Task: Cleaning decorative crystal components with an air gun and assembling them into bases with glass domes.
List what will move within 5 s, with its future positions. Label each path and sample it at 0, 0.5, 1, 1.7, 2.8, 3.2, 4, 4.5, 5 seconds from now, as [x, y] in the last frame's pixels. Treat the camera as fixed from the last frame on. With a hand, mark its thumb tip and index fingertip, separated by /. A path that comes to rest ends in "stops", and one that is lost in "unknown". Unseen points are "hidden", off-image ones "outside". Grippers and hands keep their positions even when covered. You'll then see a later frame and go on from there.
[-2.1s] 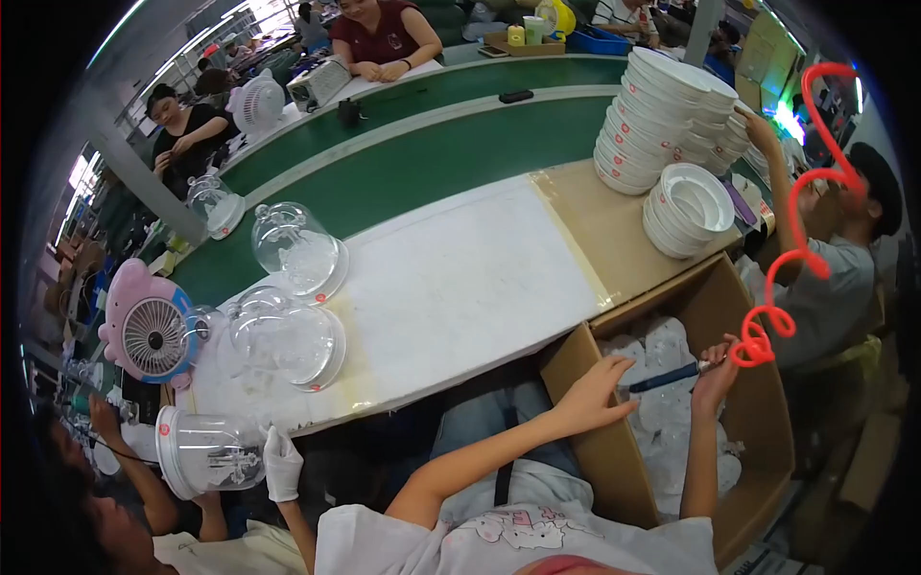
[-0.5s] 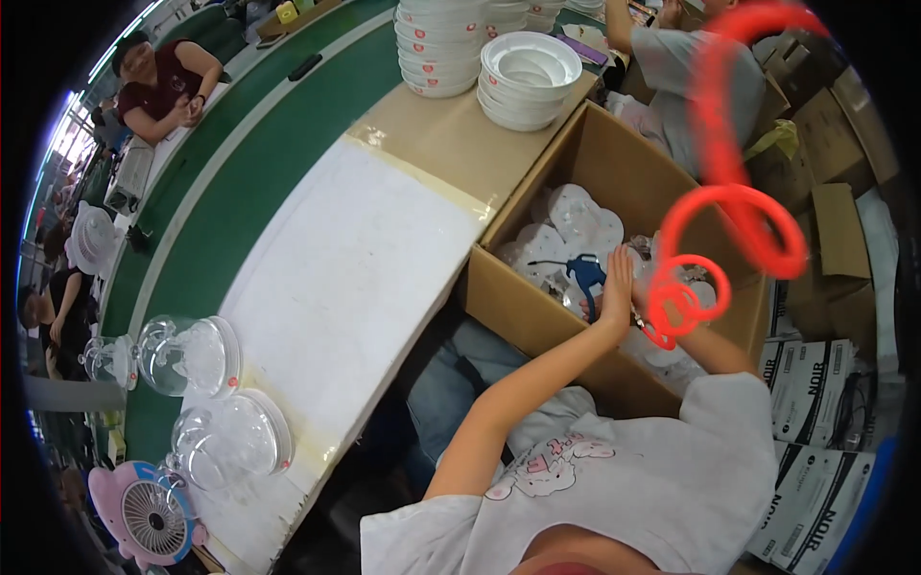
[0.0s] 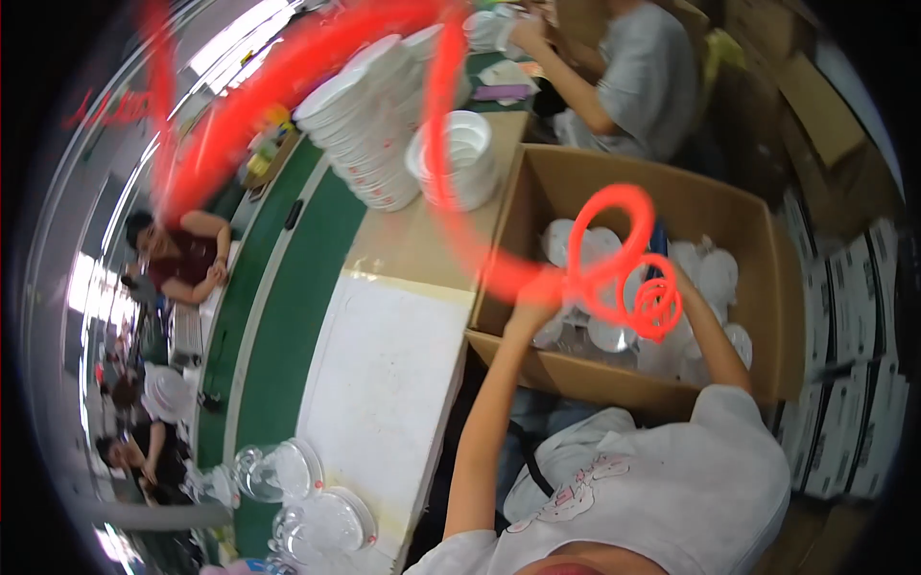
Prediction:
blue air gun: [658, 247] [592, 315] [620, 312] [638, 311] [637, 301] [637, 304] [632, 306] [632, 310] [622, 329]
clear crystal ornament on disc: hidden [567, 242] [551, 248] [561, 251] [565, 255] [558, 247] [556, 267] [556, 273] [538, 267]
left hand: [557, 288]/[559, 272] [554, 264]/[541, 243] [545, 266]/[540, 249] [552, 257]/[545, 251] [550, 237]/[554, 244] [547, 224]/[547, 234] [547, 243]/[551, 254] [546, 246]/[548, 258] [514, 242]/[518, 259]
right hand: [640, 259]/[640, 268] [611, 347]/[620, 333] [641, 344]/[645, 324] [652, 345]/[647, 326] [649, 333]/[648, 322] [647, 337]/[645, 326] [643, 343]/[634, 329] [641, 345]/[633, 330] [641, 355]/[638, 336]

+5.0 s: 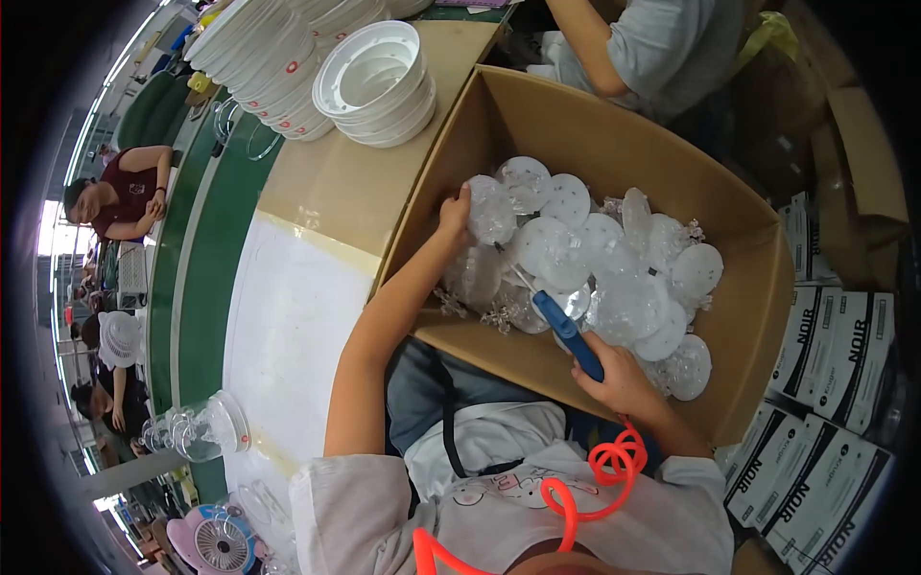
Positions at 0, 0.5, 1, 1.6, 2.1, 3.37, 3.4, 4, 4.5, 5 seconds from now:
blue air gun: [564, 331] [565, 321] [575, 312] [581, 304] [572, 317] [552, 343] [547, 346] [507, 327] stops
clear crystal ornament on disc: [489, 210] [467, 211] [485, 206] [478, 201] [484, 195] [486, 201] [484, 202] [383, 137] [471, 75] [497, 36]
white ring base: [368, 69] [368, 69] [368, 69] [368, 69] [368, 69] [368, 69] [368, 69] [368, 69] [356, 73] [263, 98]
left hand: [463, 179]/[468, 195] [455, 185]/[457, 196] [462, 184]/[465, 190] [468, 183]/[469, 180] [470, 178]/[475, 175] [472, 179]/[476, 177] [471, 180]/[474, 177] [368, 122]/[383, 112] [393, 76]/[380, 65] [221, 136]/[255, 108]
right hand: [577, 370]/[582, 343] [586, 362]/[591, 338] [583, 356]/[583, 338] [586, 349]/[585, 333] [582, 359]/[579, 339] [562, 377]/[575, 361] [558, 376]/[573, 362] [481, 225]/[502, 197] [544, 50]/[556, 41] [577, 1]/outside

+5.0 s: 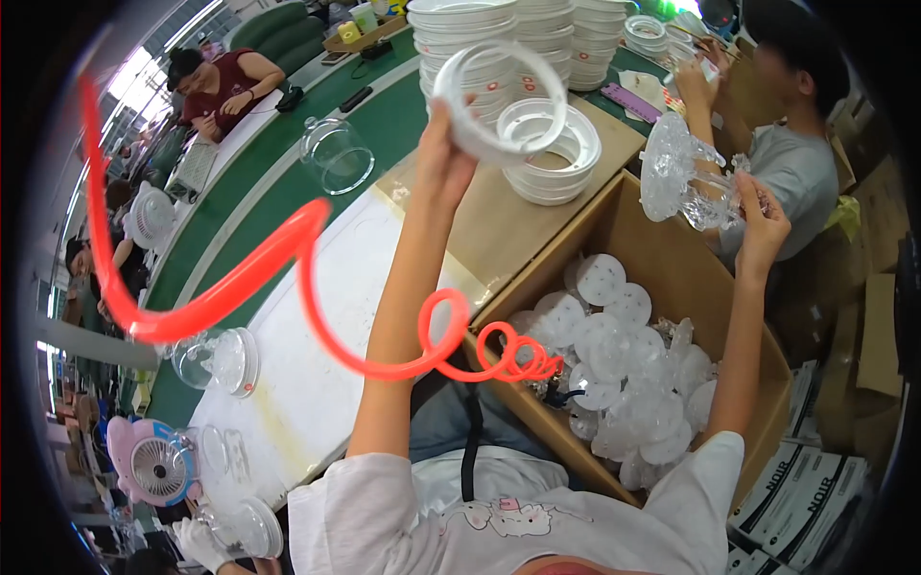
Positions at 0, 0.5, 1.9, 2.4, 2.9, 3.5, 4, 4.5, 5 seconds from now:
blue air gun: [557, 395] [557, 395] [557, 395] [557, 395] [557, 395] [555, 383] [558, 399] [571, 406] [614, 418]
clear crystal ornament on disc: [685, 175] [396, 231] [377, 274] [377, 271] [284, 329] stops
white ring base: [499, 101] [380, 279] hidden [392, 287] [298, 340] stops
left hand: [442, 102]/[478, 101] [337, 263]/[353, 262] unknown
right hand: [742, 179]/[741, 173] [401, 171]/[412, 159] [352, 241]/[358, 226] [348, 240]/[348, 217] [612, 298]/[610, 298] [555, 402]/[558, 399] [536, 381]/[545, 396] [546, 414]/[547, 428] [592, 456]/[584, 428]

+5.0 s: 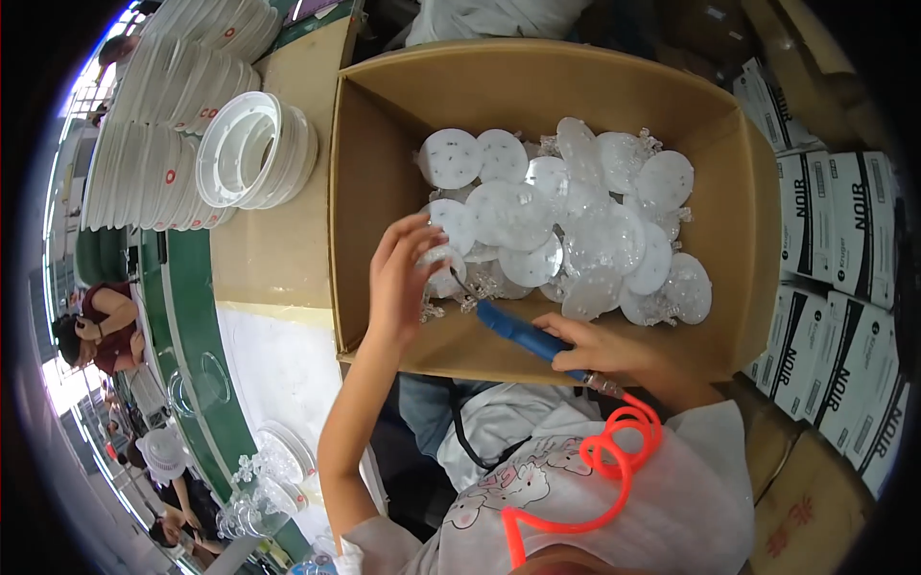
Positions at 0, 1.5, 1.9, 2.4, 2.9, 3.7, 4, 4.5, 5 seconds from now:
blue air gun: [524, 335] [518, 308] [520, 302] [514, 316] [520, 305] [517, 315] [636, 306] [580, 283] [578, 277]
clear crystal ornament on disc: [499, 214] [453, 189] [441, 198] [437, 198] [446, 193] [440, 194] [432, 209] [260, 344] [265, 335]
left hand: [414, 233]/[431, 222] [429, 177]/[439, 175] [414, 178]/[435, 182] [404, 175]/[432, 182] [412, 171]/[435, 182] [402, 174]/[435, 180] [368, 179]/[396, 190] [213, 349]/[247, 335] [384, 256]/[384, 247]
right hand: [549, 369]/[529, 334] [555, 319]/[558, 303] [556, 314]/[559, 301] [552, 318]/[558, 304] [553, 312]/[557, 299] [556, 320]/[557, 301] [651, 339]/[626, 306] [608, 317]/[596, 298] [608, 313]/[595, 297]

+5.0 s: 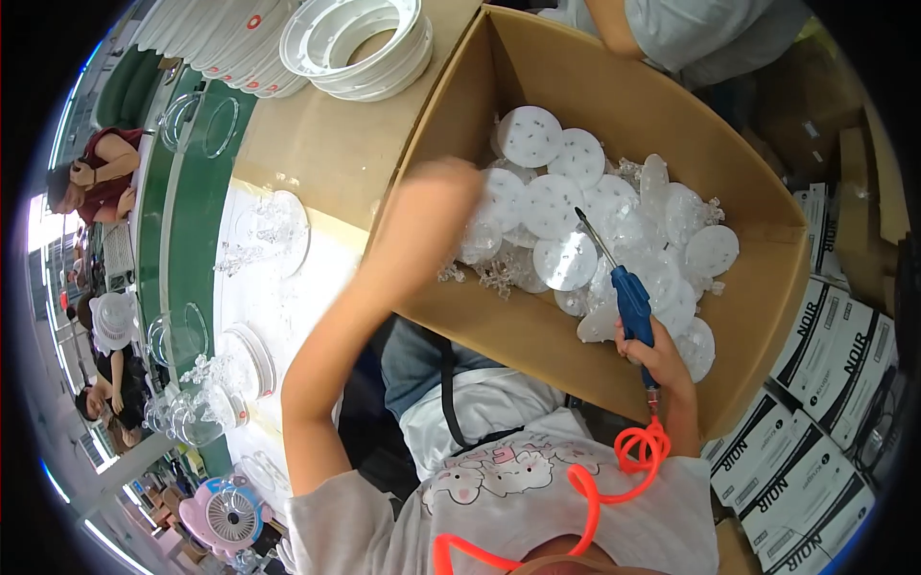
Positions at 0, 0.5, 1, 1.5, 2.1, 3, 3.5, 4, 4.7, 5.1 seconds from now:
blue air gun: [633, 305] [616, 309] [593, 314] [597, 315] [598, 310] [595, 310] [636, 312] [670, 299] [690, 305] [675, 300]
clear crystal ornament on disc: [479, 240] [476, 234] [531, 207] [502, 187] [499, 193] [500, 179] [498, 194] [325, 173] stops
left hand: [440, 203]/[444, 194] [495, 227]/[491, 215] [534, 175]/[532, 181] [492, 149]/[500, 157] [495, 155]/[500, 161] [487, 144]/[498, 159] [493, 143]/[501, 161] [276, 140]/[291, 135] [561, 204]/[559, 167] [550, 216]/[579, 208]
right hand: [627, 345]/[619, 325] [613, 343]/[610, 327] [598, 350]/[601, 334] [597, 351]/[605, 333] [602, 343]/[601, 327] [596, 347]/[597, 332] [632, 357]/[622, 328] [658, 342]/[639, 316] [670, 350]/[655, 318] [662, 346]/[647, 315]

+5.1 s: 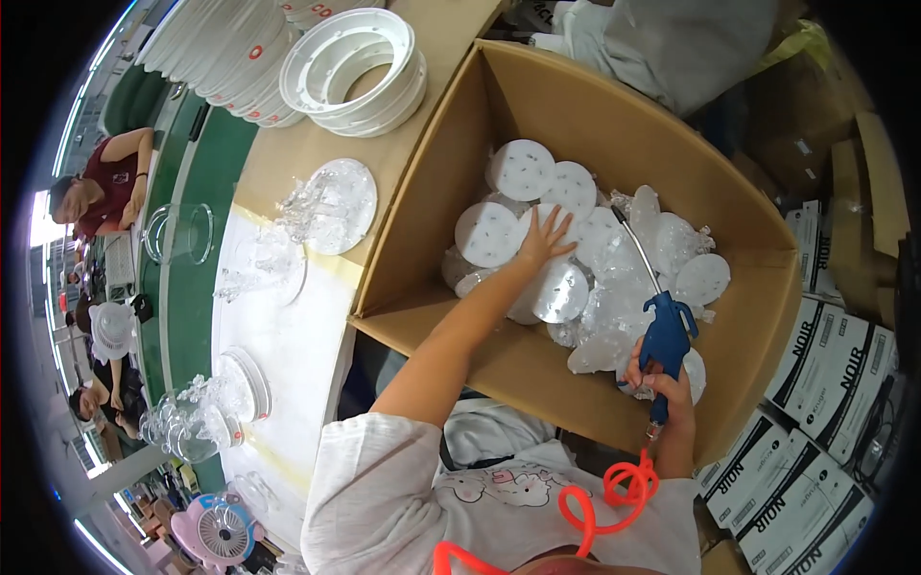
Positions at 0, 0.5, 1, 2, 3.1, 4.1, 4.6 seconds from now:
blue air gun: [665, 338] [648, 336] [614, 345] [593, 347] [589, 347] hidden hidden
pair of clear crystal ornaments: hidden hidden [510, 243] [493, 220] [503, 223] [297, 479] [297, 482]
left hand: [548, 251]/[577, 242] [548, 271]/[585, 230] [533, 209]/[531, 182] [483, 177]/[504, 183] [489, 174]/[517, 181] [294, 516]/[282, 480] [297, 512]/[286, 477]
right hand: [651, 382]/[638, 352] [637, 378]/[626, 350] [611, 379]/[605, 362] [597, 379]/[592, 365] [590, 381]/[584, 366] [364, 111]/[398, 89] [358, 31]/[369, 13]

